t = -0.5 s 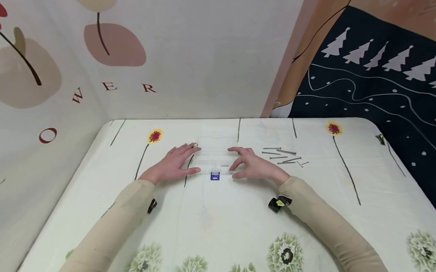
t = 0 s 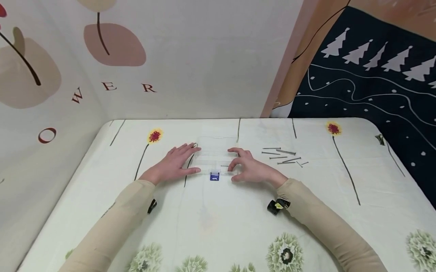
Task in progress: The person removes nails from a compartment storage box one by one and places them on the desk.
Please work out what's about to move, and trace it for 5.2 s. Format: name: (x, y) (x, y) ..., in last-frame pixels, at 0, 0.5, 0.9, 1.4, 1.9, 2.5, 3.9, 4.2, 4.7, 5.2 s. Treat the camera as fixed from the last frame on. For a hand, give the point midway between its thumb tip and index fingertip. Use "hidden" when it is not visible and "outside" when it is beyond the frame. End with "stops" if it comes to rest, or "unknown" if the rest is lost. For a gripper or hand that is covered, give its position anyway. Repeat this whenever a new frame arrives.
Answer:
small silver nail: (230, 172) (230, 173) (230, 173) (230, 173) (231, 174) (231, 174) (233, 173) (234, 173) (236, 171) (243, 165)
right hand: (226, 177) (225, 177) (225, 178) (226, 181) (227, 176) (228, 178) (230, 174) (230, 174) (231, 172) (237, 165)

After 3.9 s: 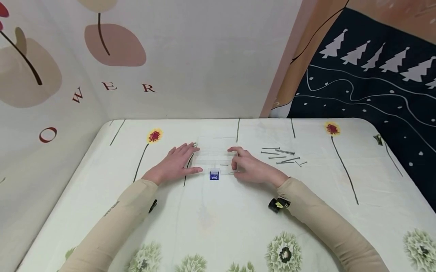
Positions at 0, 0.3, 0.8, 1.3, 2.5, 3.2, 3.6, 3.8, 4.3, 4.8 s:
small silver nail: (232, 173) (233, 172) (235, 170) (242, 165) (264, 163) (288, 158) (298, 160) (302, 160) stops
right hand: (230, 173) (229, 174) (230, 171) (236, 165) (260, 163) (283, 157) (294, 158) (298, 159) (299, 160) (296, 153)

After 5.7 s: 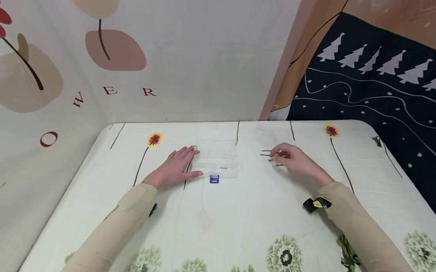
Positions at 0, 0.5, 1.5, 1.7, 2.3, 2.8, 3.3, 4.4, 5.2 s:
right hand: (265, 157) (240, 162) (220, 174) (220, 174) (221, 173) (223, 176) (223, 177) (224, 176) (223, 172)

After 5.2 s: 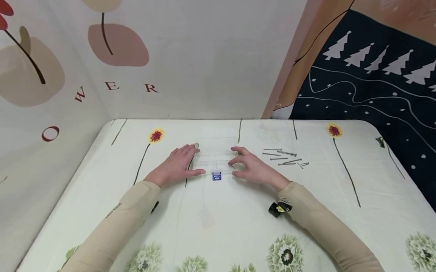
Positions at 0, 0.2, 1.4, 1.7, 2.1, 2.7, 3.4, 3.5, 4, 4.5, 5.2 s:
small silver nail: hidden hidden (229, 172) (229, 172) (229, 172) (229, 172) (229, 170) (229, 170) (231, 166) (242, 163) (265, 164)
right hand: (225, 171) (227, 170) (228, 177) (228, 177) (227, 176) (225, 173) (225, 173) (225, 172) (226, 168) (238, 164) (261, 164)

